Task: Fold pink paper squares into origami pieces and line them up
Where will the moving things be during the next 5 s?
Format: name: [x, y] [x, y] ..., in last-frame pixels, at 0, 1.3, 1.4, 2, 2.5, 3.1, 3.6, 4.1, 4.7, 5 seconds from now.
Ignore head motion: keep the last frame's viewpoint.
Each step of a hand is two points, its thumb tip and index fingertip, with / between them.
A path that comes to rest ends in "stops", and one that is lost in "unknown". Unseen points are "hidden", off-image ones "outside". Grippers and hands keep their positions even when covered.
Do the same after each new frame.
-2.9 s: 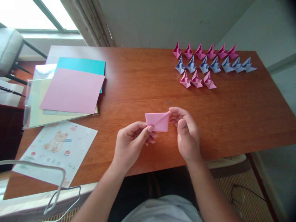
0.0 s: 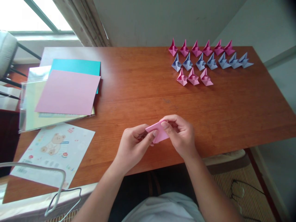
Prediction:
folded pink origami paper: [158, 131] [155, 125] [154, 125] [155, 130] stops
left hand: [159, 133]/[155, 142] [150, 126]/[152, 127] [149, 126]/[151, 126] [149, 135]/[152, 129] [149, 142]/[154, 137] [150, 140]/[152, 139] [149, 142]/[154, 140] [149, 132]/[152, 129] [147, 128]/[150, 125] [148, 128]/[150, 125]
right hand: [161, 124]/[159, 123] [159, 122]/[157, 123] [158, 123]/[156, 121] [156, 128]/[156, 126] [161, 141]/[157, 135] [160, 138]/[156, 136] [161, 137]/[157, 137] [158, 129]/[156, 130] [156, 125]/[157, 130] [155, 124]/[156, 128]

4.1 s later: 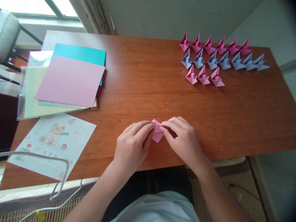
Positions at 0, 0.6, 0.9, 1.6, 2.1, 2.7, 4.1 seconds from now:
left hand: [152, 130]/[156, 128] [151, 126]/[154, 123] [151, 125]/[154, 122] [152, 125]/[155, 121] [151, 126]/[156, 122] [151, 126]/[156, 122] [156, 149]/[154, 130]
right hand: [162, 127]/[159, 128] [159, 123]/[160, 128] [159, 122]/[159, 127] [159, 121]/[158, 124] [163, 126]/[159, 123] [156, 146]/[156, 131] [161, 140]/[154, 129]

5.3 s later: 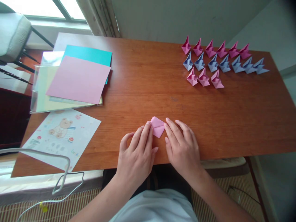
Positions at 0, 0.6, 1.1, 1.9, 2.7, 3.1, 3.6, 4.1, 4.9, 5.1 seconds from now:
left hand: [155, 145]/[154, 128] [149, 147]/[150, 130] [148, 147]/[149, 129] [157, 131]/[154, 136] [152, 123]/[151, 123] [156, 129]/[155, 128] [156, 127]/[158, 128] [149, 127]/[155, 123] [152, 138]/[156, 134] [153, 137]/[158, 134]
right hand: [167, 138]/[164, 124] [167, 136]/[164, 124] [155, 125]/[159, 124] [164, 127]/[168, 112] [158, 132]/[159, 124] [166, 128]/[167, 127] [162, 126]/[163, 124] [166, 126]/[161, 126] [168, 138]/[161, 135] [165, 136]/[162, 136]

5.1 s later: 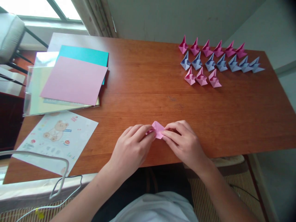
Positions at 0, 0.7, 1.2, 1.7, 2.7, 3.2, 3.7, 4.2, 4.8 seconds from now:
folded pink origami paper: [158, 129] [157, 126] [159, 129] [158, 130] [157, 127] [157, 126] [163, 122] [163, 124] [163, 124]
left hand: [152, 138]/[156, 134] [152, 129]/[155, 126] [153, 134]/[156, 134] [149, 138]/[154, 136] [151, 129]/[154, 130] [151, 132]/[153, 133] [158, 132]/[157, 131] [159, 130]/[156, 132] [159, 132]/[154, 134]
right hand: [164, 136]/[161, 136] [162, 127]/[160, 128] [167, 133]/[162, 134] [169, 134]/[163, 136] [163, 128]/[162, 133] [161, 129]/[162, 131] [168, 128]/[169, 130] [166, 125]/[165, 128] [166, 128]/[167, 130]

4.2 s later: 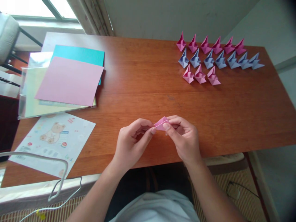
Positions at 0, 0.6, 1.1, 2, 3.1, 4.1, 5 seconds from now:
folded pink origami paper: [161, 124] [161, 124] [161, 125] [161, 126] [159, 131] [151, 117] [154, 120]
left hand: [157, 130]/[154, 132] [157, 132]/[152, 134] [159, 132]/[157, 133] [160, 132]/[157, 132] [160, 130]/[157, 136] [150, 124]/[149, 122] [150, 128]/[154, 127]
right hand: [164, 125]/[163, 127] [164, 127]/[165, 130] [166, 128]/[167, 130] [159, 130]/[159, 132] [160, 126]/[158, 122] [151, 126]/[149, 123] [163, 116]/[157, 117]

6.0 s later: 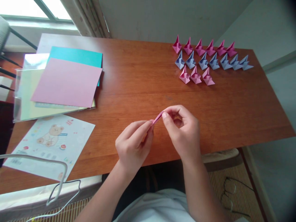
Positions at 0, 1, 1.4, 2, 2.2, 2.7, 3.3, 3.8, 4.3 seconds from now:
folded pink origami paper: [156, 120] [157, 123] [156, 122] [152, 119] [149, 118] [149, 117] [152, 120] [156, 126] [153, 122]
left hand: [150, 129]/[156, 126] [156, 127]/[157, 124] [156, 127]/[157, 123] [151, 123]/[151, 121] [147, 122]/[147, 120] [148, 122]/[148, 121] [153, 124]/[151, 123] [156, 127]/[156, 128] [153, 124]/[153, 127]
right hand: [165, 114]/[163, 115] [162, 115]/[158, 115] [156, 119]/[155, 119] [159, 117]/[155, 119] [159, 119]/[154, 124] [151, 124]/[151, 126] [153, 120]/[153, 123] [157, 116]/[157, 122] [155, 116]/[155, 125]

